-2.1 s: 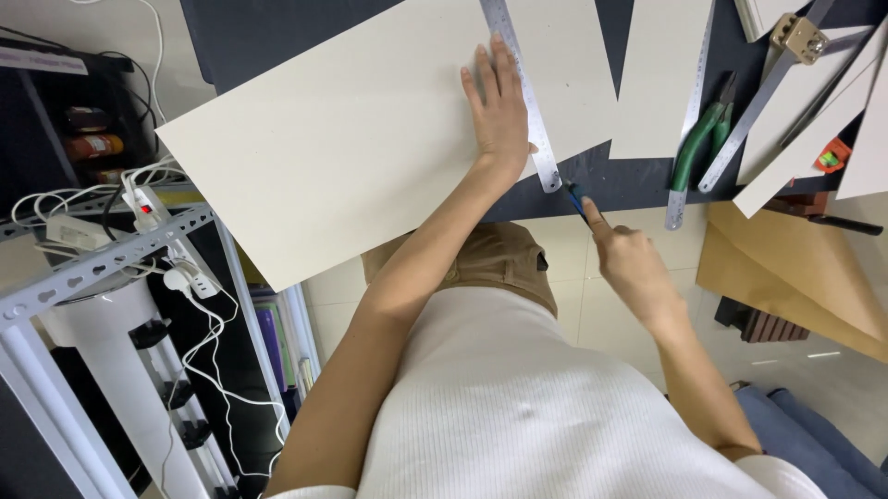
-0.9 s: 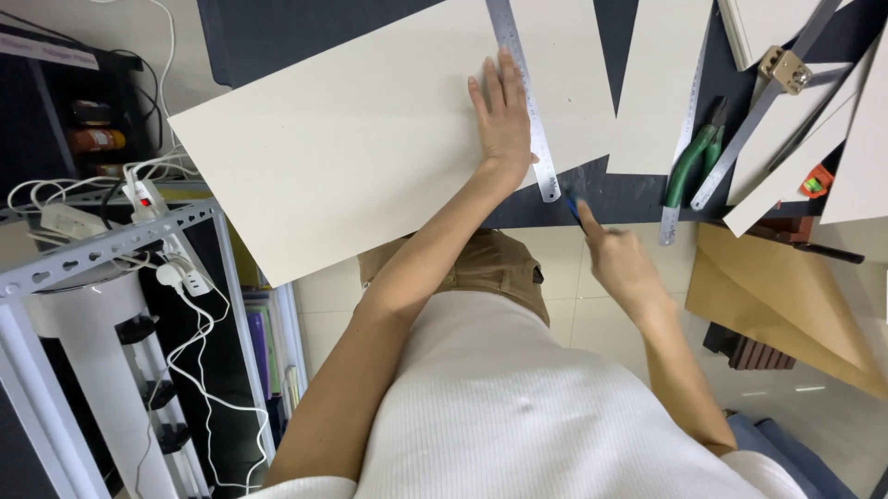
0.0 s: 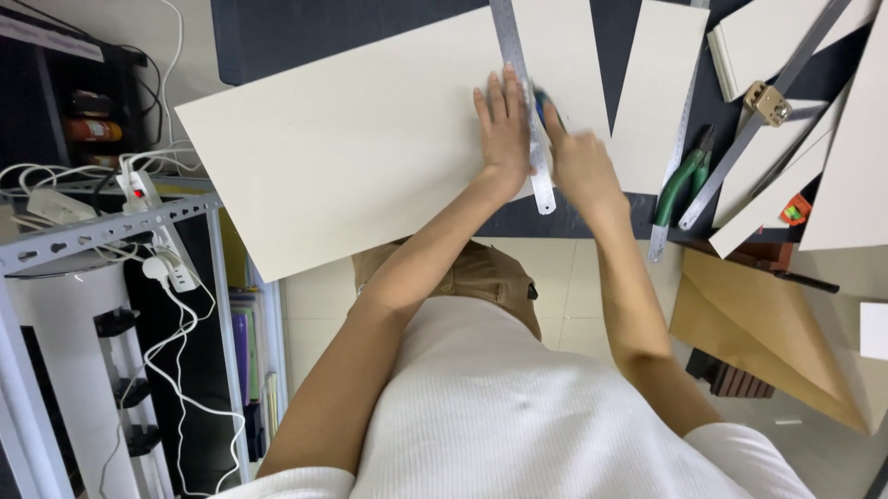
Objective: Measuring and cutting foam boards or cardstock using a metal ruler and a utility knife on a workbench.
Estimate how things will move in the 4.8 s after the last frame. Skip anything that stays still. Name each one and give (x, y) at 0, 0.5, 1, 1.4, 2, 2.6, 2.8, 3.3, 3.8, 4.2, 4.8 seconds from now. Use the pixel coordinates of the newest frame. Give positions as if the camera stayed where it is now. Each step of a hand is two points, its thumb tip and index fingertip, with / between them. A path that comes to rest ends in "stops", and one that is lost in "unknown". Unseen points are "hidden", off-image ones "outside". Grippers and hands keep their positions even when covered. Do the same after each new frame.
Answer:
large white board: (361, 141) (361, 141) (361, 141) (361, 141) (378, 131) (388, 119) (390, 101) (373, 95) stops
steel ruler: (523, 100) (523, 100) (523, 100) (523, 100) (523, 100) (496, 95) (583, 81) (633, 118) (622, 114) (592, 100) hidden
blue and black utility knife: (544, 111) (595, 105) (528, 28) (609, 79) (712, 90) (577, 138) (634, 177) (643, 214) (651, 221) (579, 150) (233, 49)
combination square: hidden hidden hidden hidden outside outside outside outside outside outside (314, 130)
left hand: (526, 166)/(517, 78) (529, 174)/(518, 80) (529, 172)/(520, 78) (532, 171)/(518, 78) (417, 163)/(384, 111) (242, 116)/(217, 113) (231, 79)/(210, 78) outside outside outside outside
right hand: (570, 151)/(547, 103) (600, 141)/(597, 93) (541, 68)/(530, 19) (599, 116)/(614, 102) (660, 137)/(700, 125) (543, 177)/(572, 168) (575, 182)/(610, 183) (588, 204)/(614, 210) (592, 205)/(609, 207) (510, 148)/(534, 149) (170, 74)/(219, 30)

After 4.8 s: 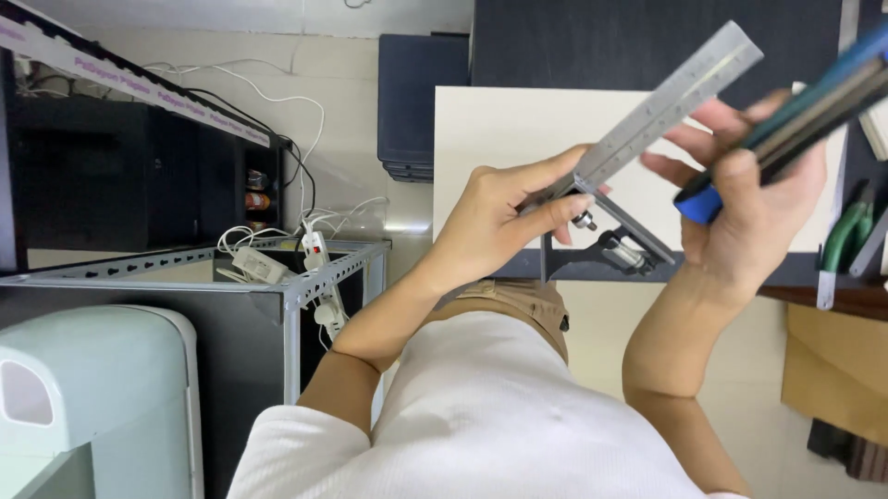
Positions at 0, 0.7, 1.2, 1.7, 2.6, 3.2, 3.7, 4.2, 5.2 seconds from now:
blue and black utility knife: (791, 128) (764, 165) (766, 177) (765, 180) (767, 174) (765, 174) (766, 180) (764, 183) (769, 197)
combination square: (604, 187) (626, 230) (630, 239) (628, 241) (625, 240) (622, 238) (623, 241) (624, 244) (624, 251)
left hand: (585, 204)/(603, 149) (588, 247)/(606, 195) (591, 256)/(612, 203) (593, 253)/(617, 207) (590, 250)/(615, 195) (592, 246)/(619, 194) (595, 252)/(621, 199) (596, 255)/(622, 203) (601, 263)/(626, 210)
right hand: (712, 144)/(745, 119) (643, 176)/(716, 141) (649, 191)/(725, 150) (650, 194)/(718, 157) (671, 187)/(734, 161) (674, 184)/(748, 137) (665, 196)/(747, 147) (662, 202)/(746, 153) (662, 208)/(741, 169)

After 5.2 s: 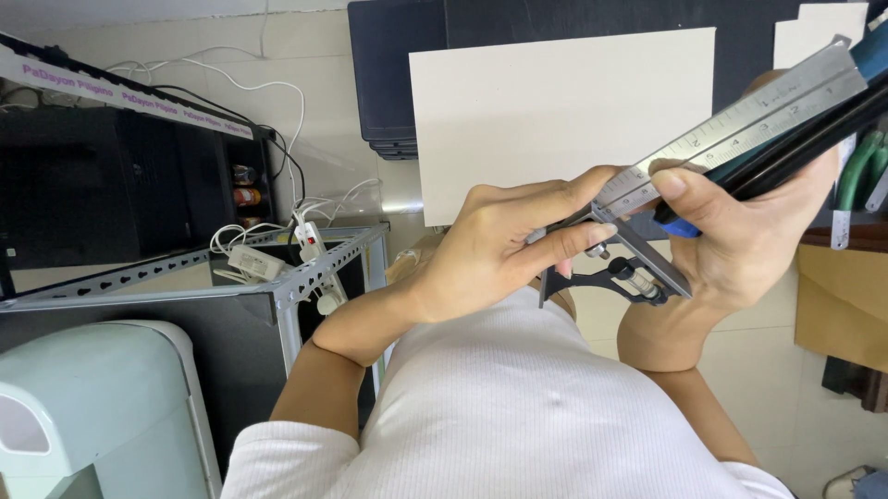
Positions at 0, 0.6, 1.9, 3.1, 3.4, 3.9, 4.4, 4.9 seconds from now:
large white board: (562, 128) (562, 128) (562, 128) (562, 128) (562, 128) (562, 128) (603, 118) (606, 109)
blue and black utility knife: (788, 141) (637, 57) (512, 92) (554, 150) (518, 212) (548, 220) (636, 198) (653, 16)
combination square: (627, 212) (417, 107) (420, 85) (430, 196) (433, 199) (433, 198) (429, 206) (389, 167)
left hand: (601, 235)/(625, 174) (415, 98)/(427, 78) (453, 75)/(443, 77) (458, 188)/(440, 153) (461, 186)/(446, 152) (463, 186)/(455, 156) (461, 195)/(456, 165) (389, 153)/(392, 143)
right hand: (665, 165)/(754, 111) (614, 63)/(606, 75) (522, 130)/(514, 87) (546, 182)/(568, 150) (520, 246)/(526, 207) (548, 245)/(567, 212) (592, 178)/(617, 185) (675, 63)/(686, 17)

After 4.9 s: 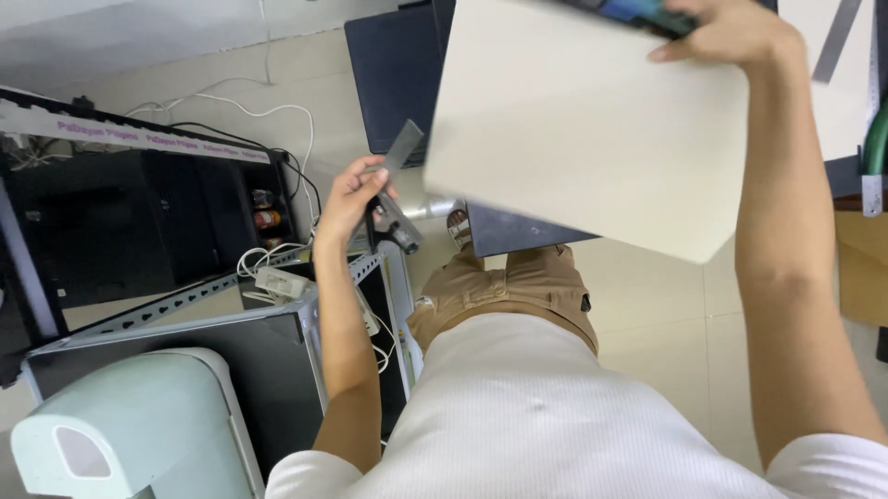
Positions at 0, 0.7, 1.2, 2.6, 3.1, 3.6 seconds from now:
large white board: (590, 111) (556, 139) (578, 127) stops
blue and black utility knife: (631, 11) (613, 69) (502, 125) (568, 133) (568, 136) (520, 234)
combination square: (388, 187) (394, 128) (410, 131) (415, 138) (433, 221) (428, 222)
left hand: (386, 174)/(389, 164) (415, 115)/(408, 87) (441, 117)/(434, 98) (438, 131)/(427, 94) (456, 209)/(445, 181) (455, 212)/(444, 196)
right hand: (658, 55)/(666, 7) (595, 90)/(593, 90) (513, 160)/(512, 115) (545, 166)/(582, 115) (546, 169)/(584, 118) (527, 262)/(526, 226)

